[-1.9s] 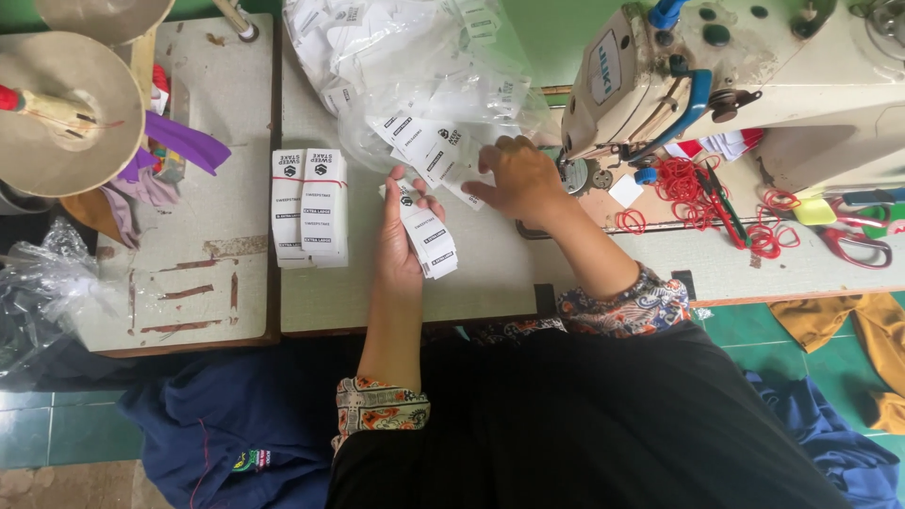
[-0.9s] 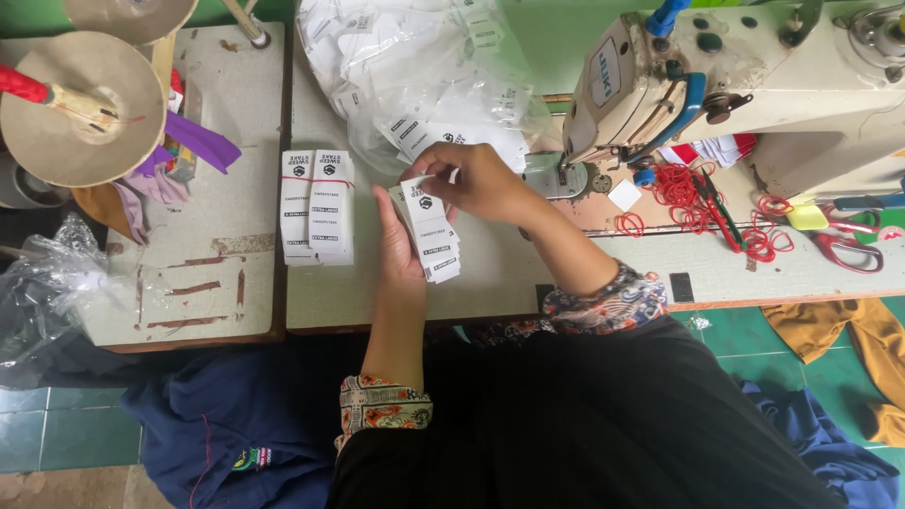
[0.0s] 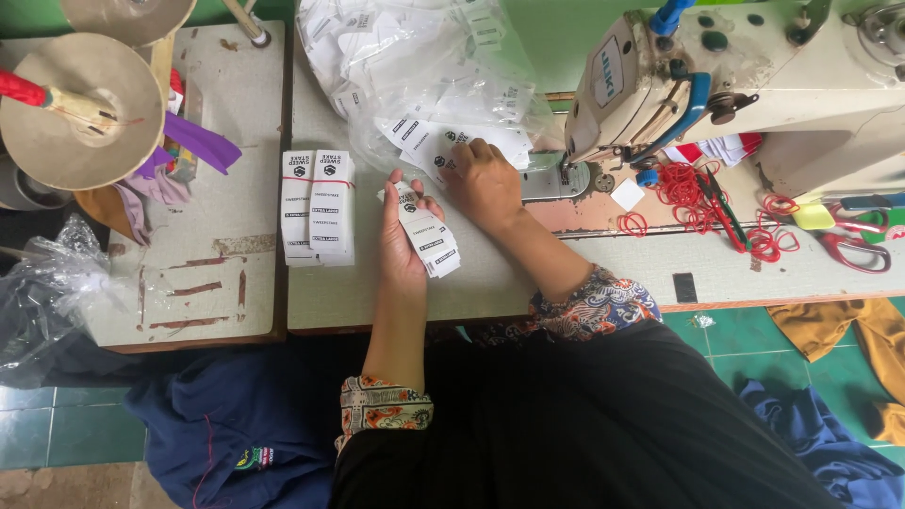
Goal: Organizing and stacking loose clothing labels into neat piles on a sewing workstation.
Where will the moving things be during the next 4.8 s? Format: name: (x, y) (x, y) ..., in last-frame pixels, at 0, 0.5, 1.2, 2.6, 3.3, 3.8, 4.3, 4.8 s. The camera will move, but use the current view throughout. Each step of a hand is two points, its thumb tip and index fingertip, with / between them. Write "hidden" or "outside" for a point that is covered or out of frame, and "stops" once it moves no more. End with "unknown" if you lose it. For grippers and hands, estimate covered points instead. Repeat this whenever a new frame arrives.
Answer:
right hand: (450, 172)/(459, 158) (488, 171)/(483, 164) (453, 175)/(462, 140) (453, 150)/(455, 130) (472, 185)/(457, 181) (448, 207)/(469, 157) (459, 195)/(453, 169) (466, 167)/(464, 168)

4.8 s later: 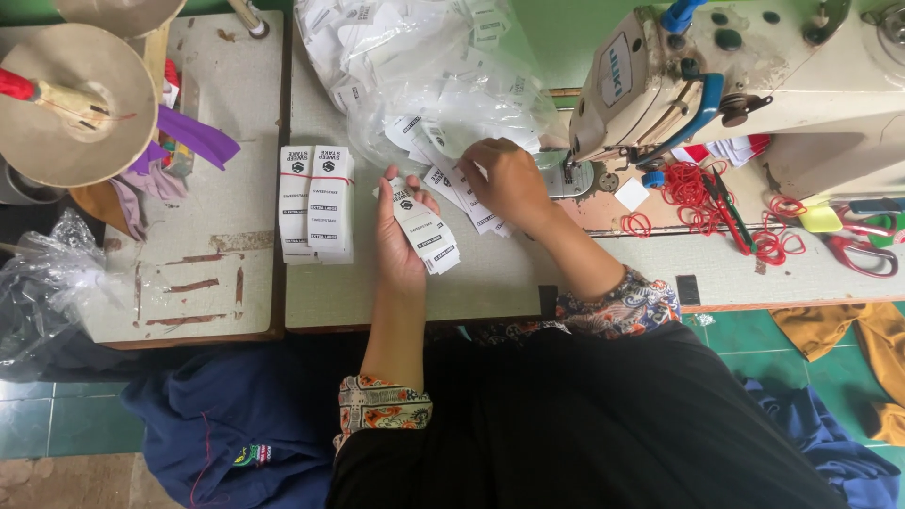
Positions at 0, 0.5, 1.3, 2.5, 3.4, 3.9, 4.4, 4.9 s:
right hand: (466, 165)/(464, 166) (432, 211)/(425, 210) (458, 170)/(464, 165) (488, 171)/(481, 165) (457, 180)/(465, 169) (450, 170)/(450, 170) (477, 168)/(471, 162) (453, 187)/(469, 174)

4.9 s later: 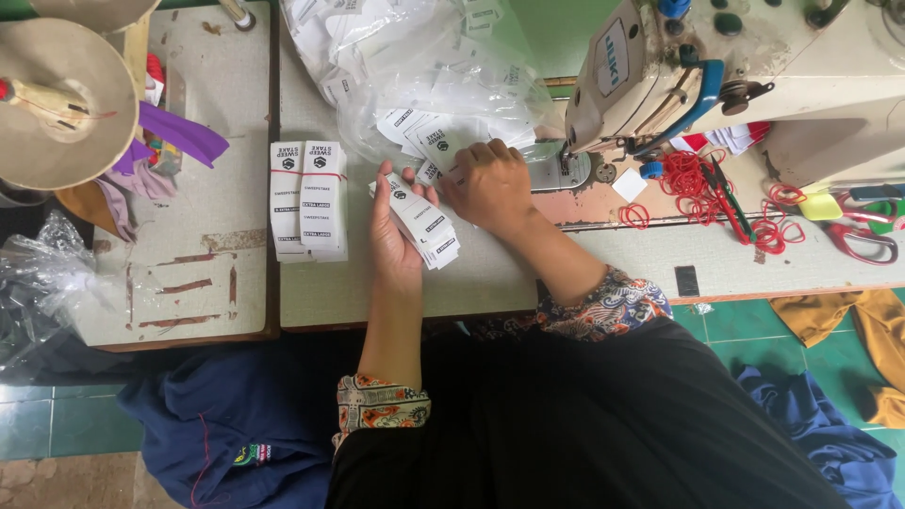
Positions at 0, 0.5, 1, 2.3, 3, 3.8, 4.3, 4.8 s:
stack of white clothing labels: (423, 222) (424, 224) (422, 223) (481, 245) (497, 247) (488, 253) stops
left hand: (378, 176)/(386, 162) (382, 177)/(389, 163) (381, 177)/(389, 163) (479, 260)/(481, 227) (494, 273)/(481, 247) (486, 271)/(471, 257) (489, 270)/(468, 263) (489, 274)/(467, 265)
right hand: (447, 181)/(463, 168) (448, 173)/(462, 160) (457, 164)/(464, 157) (498, 247)/(482, 228) (532, 236)/(513, 202) (505, 258)/(486, 231) (552, 240)/(544, 184) (514, 281)/(513, 211)

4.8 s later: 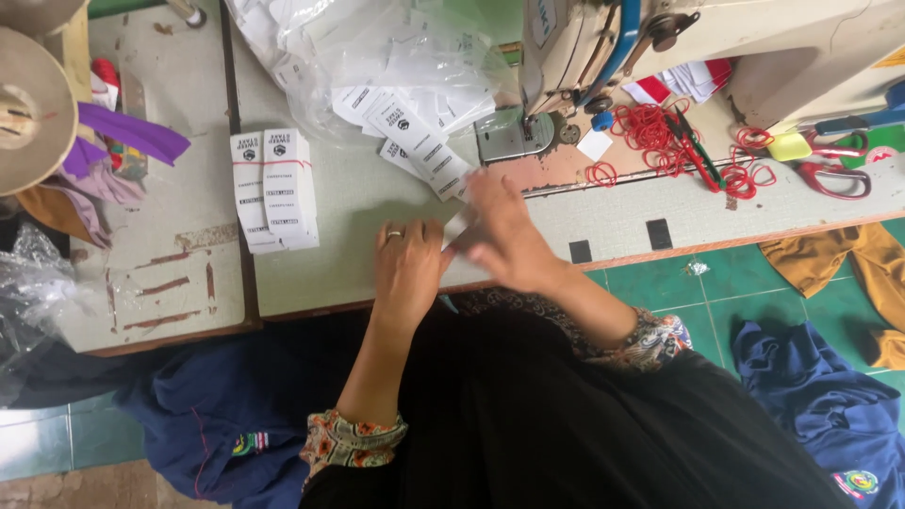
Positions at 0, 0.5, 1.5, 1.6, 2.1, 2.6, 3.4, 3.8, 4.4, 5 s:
stack of white clothing labels: (451, 230) (450, 230) (452, 228) (455, 227) (446, 222) (439, 234) (428, 256) (426, 273) (427, 272) (363, 226)
red rubber band: hidden hidden hidden hidden (604, 176) (610, 157) (466, 191) (421, 230) (432, 247) (361, 207)
left hand: (455, 251)/(430, 244) (454, 251)/(429, 242) (448, 245)/(435, 230) (447, 242)/(437, 231) (457, 219)/(452, 208) (424, 223)/(430, 214) (413, 252)/(431, 241) (416, 257)/(435, 248) (446, 253)/(443, 241) (371, 209)/(335, 192)
right hand: (469, 254)/(463, 183) (509, 205)/(478, 166) (462, 232)/(451, 218) (465, 232)/(454, 216) (599, 179)/(606, 176) (608, 159)/(609, 157) (488, 189)/(478, 155) (429, 255)/(442, 135) (435, 247)/(378, 213) (433, 176)/(426, 145)

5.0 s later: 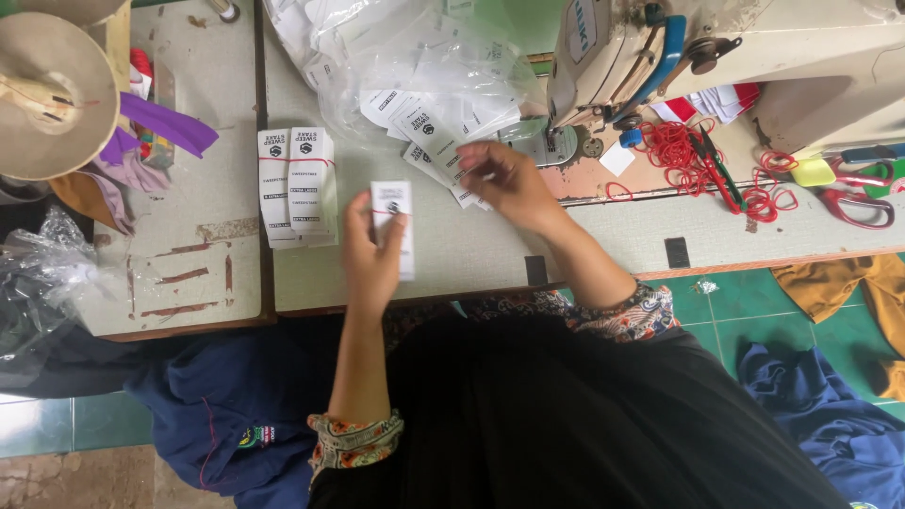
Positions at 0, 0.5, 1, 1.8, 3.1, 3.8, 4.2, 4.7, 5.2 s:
stack of white clothing labels: (393, 230) (349, 188) (345, 199) stops
red rubber band: (390, 212) (366, 194) (343, 177) stops
thin stack of white clothing labels: hidden hidden (427, 146) (425, 145) (406, 168) (390, 171) (390, 175) (418, 179) (412, 187)
left hand: (401, 214)/(365, 196) (370, 200)/(366, 176) (396, 146)/(384, 132) (396, 127)/(411, 128) (411, 145)/(415, 135) (392, 141)/(386, 134) (394, 139)/(391, 138) (377, 131)/(413, 121) (377, 146)/(385, 134)
right hand: (463, 186)/(458, 155) (453, 191)/(453, 146) (436, 149)/(440, 122) (436, 143)/(434, 119) (451, 121)/(451, 117) (438, 154)/(443, 115) (432, 154)/(432, 129) (410, 155)/(405, 141) (435, 137)/(431, 125)

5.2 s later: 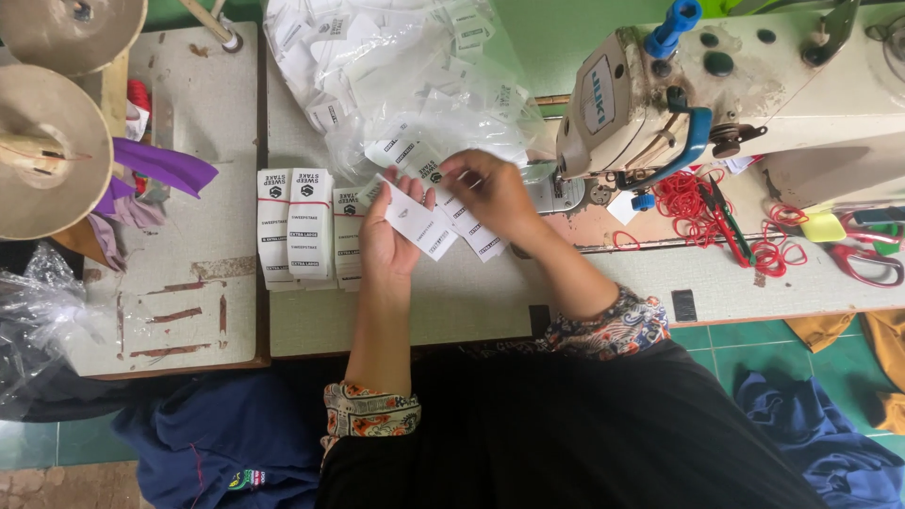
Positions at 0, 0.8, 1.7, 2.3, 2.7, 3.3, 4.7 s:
thin stack of white clothing labels: (419, 223) (412, 239) (417, 238) (423, 242) (424, 246) (426, 244) (414, 228)
left hand: (384, 183)/(393, 170) (387, 180)/(392, 173) (410, 180)/(398, 173) (432, 185)/(424, 186) (427, 182)/(427, 184) (428, 183)/(428, 182) (388, 183)/(392, 172)
right hand: (446, 181)/(441, 169) (452, 209)/(450, 171) (459, 188)/(453, 167) (445, 187)/(442, 169) (446, 183)/(440, 153) (428, 189)/(433, 174) (458, 192)/(462, 174)

